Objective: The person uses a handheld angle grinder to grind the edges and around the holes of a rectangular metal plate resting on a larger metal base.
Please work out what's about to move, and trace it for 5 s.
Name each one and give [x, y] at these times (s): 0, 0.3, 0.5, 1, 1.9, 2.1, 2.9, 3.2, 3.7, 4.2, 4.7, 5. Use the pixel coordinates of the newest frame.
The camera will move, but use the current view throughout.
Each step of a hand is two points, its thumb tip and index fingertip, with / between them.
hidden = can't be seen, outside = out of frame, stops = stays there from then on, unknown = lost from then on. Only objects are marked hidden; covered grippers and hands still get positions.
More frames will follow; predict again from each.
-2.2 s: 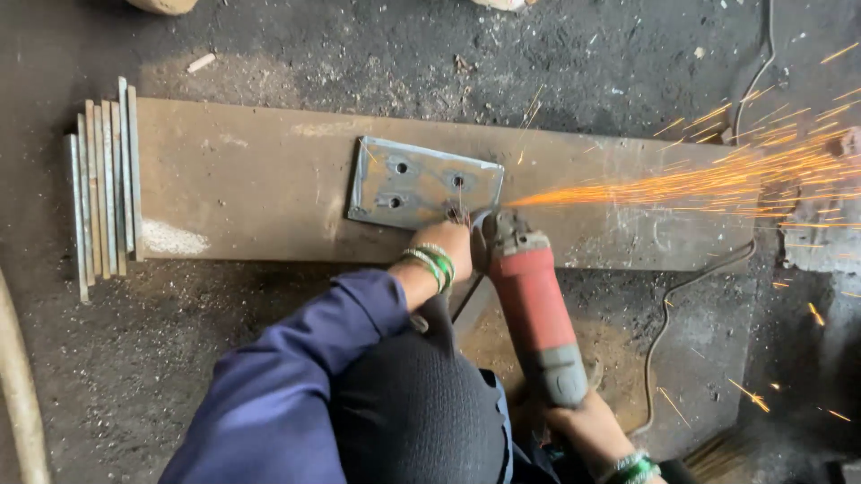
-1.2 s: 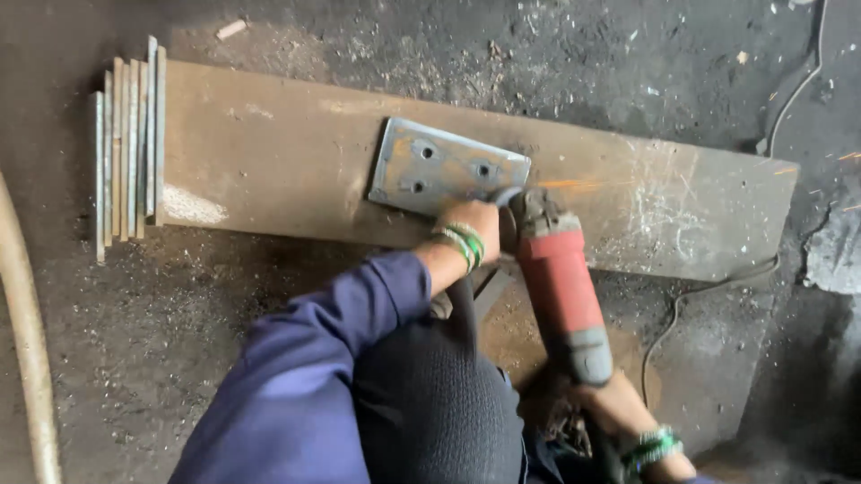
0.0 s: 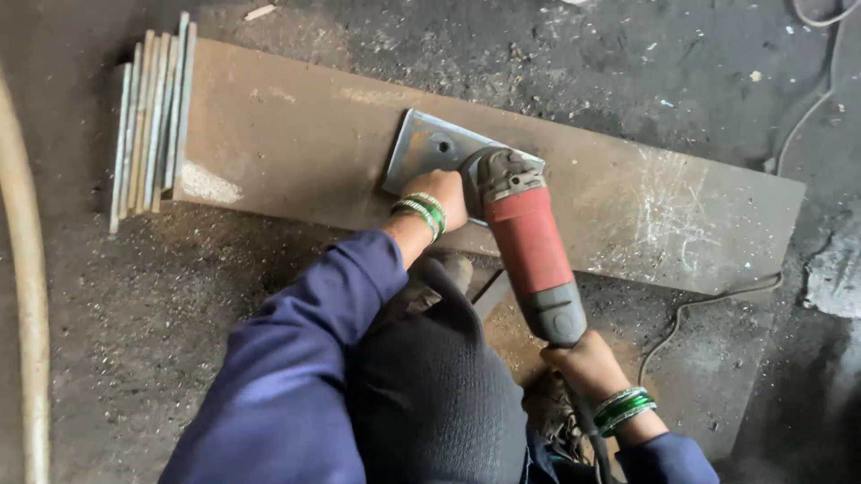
red and grey angle grinder: [530, 245] [523, 235] [519, 253] [530, 269] [481, 245] [501, 196] [470, 269] [474, 189] [469, 223] [533, 276] [529, 282] [504, 265]
left hand: [456, 205]/[455, 201] [441, 202]/[441, 197] [443, 214]/[440, 207] [449, 232]/[446, 222] [401, 203]/[402, 195] [414, 167]/[414, 161] [386, 231]/[382, 221] [384, 175]/[386, 169] [384, 204]/[383, 198] [449, 226]/[449, 229] [454, 254]/[444, 242] [432, 239]/[422, 229]
right hand: [552, 354]/[561, 355] [546, 347]/[555, 351] [545, 360]/[553, 361] [550, 373]/[555, 365] [515, 341]/[524, 337] [524, 314]/[534, 317] [505, 363]/[514, 357] [510, 299]/[519, 300] [506, 328]/[513, 326] [559, 388]/[568, 384] [556, 393]/[565, 386] [535, 374]/[544, 374]

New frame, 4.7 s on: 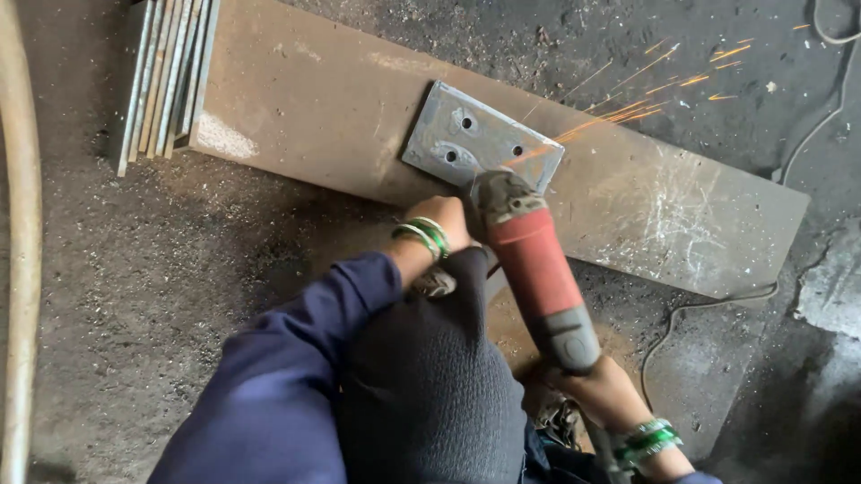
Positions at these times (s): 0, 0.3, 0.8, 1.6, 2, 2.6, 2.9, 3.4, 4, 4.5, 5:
red and grey angle grinder: [537, 268] [513, 249] [582, 294] [578, 293] [582, 234] [576, 271] [565, 223] [600, 263] [602, 218] [511, 214] [565, 271]
left hand: [464, 234]/[453, 221] [443, 217]/[432, 206] [506, 246]/[502, 236] [510, 231]/[506, 226] [514, 183]/[511, 178] [510, 212]/[504, 207] [488, 182]/[482, 179] [515, 210]/[512, 204] [522, 175]/[517, 165] [436, 178]/[433, 171] [499, 209]/[499, 201]
right hand: [554, 377]/[562, 371] [536, 358]/[543, 358] [579, 406]/[588, 406] [576, 407]/[578, 385] [581, 356]/[582, 351] [582, 379]/[589, 376] [575, 339]/[584, 342] [606, 370]/[614, 372] [600, 331]/[607, 335] [534, 324]/[542, 329] [562, 371]/[567, 364]

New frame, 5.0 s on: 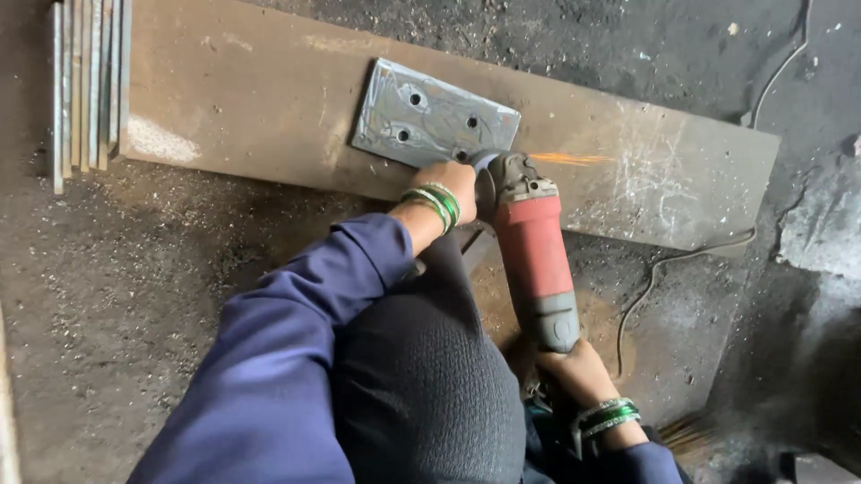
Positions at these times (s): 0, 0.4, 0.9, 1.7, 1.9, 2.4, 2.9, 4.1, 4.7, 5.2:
red and grey angle grinder: [534, 251] [480, 188] [487, 201] [513, 186] [501, 164] [530, 153] [460, 156] [550, 266] [544, 256] [536, 218]
left hand: [462, 195]/[462, 187] [399, 148]/[394, 140] [412, 183]/[406, 175] [427, 156]/[423, 149] [418, 146]/[412, 141] [441, 145]/[435, 136] [373, 150]/[367, 140] [472, 221]/[470, 215] [466, 208]/[465, 205] [450, 191]/[449, 185]
right hand: [541, 351]/[547, 344] [502, 306]/[519, 288] [541, 307]/[562, 275] [552, 295]/[565, 288] [547, 276]/[563, 273] [581, 263]/[603, 268] [520, 259]/[539, 251] [575, 372]/[588, 374] [564, 370]/[572, 364] [566, 337]/[576, 333]

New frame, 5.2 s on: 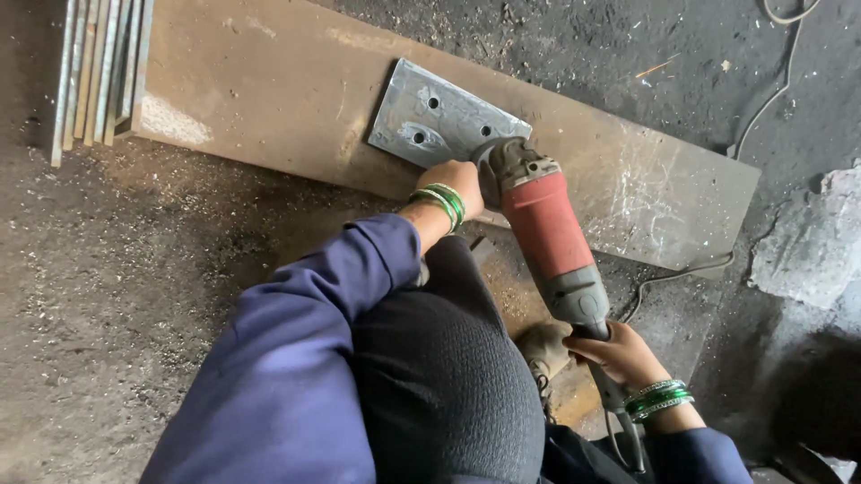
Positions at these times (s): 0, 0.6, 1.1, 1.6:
red and grey angle grinder: [548, 231] [515, 210] [495, 202] [476, 187]
left hand: [467, 199]/[464, 193] [433, 189]/[430, 183] [411, 174]/[408, 168] [386, 169]/[384, 163]
right hand: [568, 348]/[576, 345] [563, 328]/[573, 323] [545, 311]/[563, 308] [527, 300]/[544, 295]

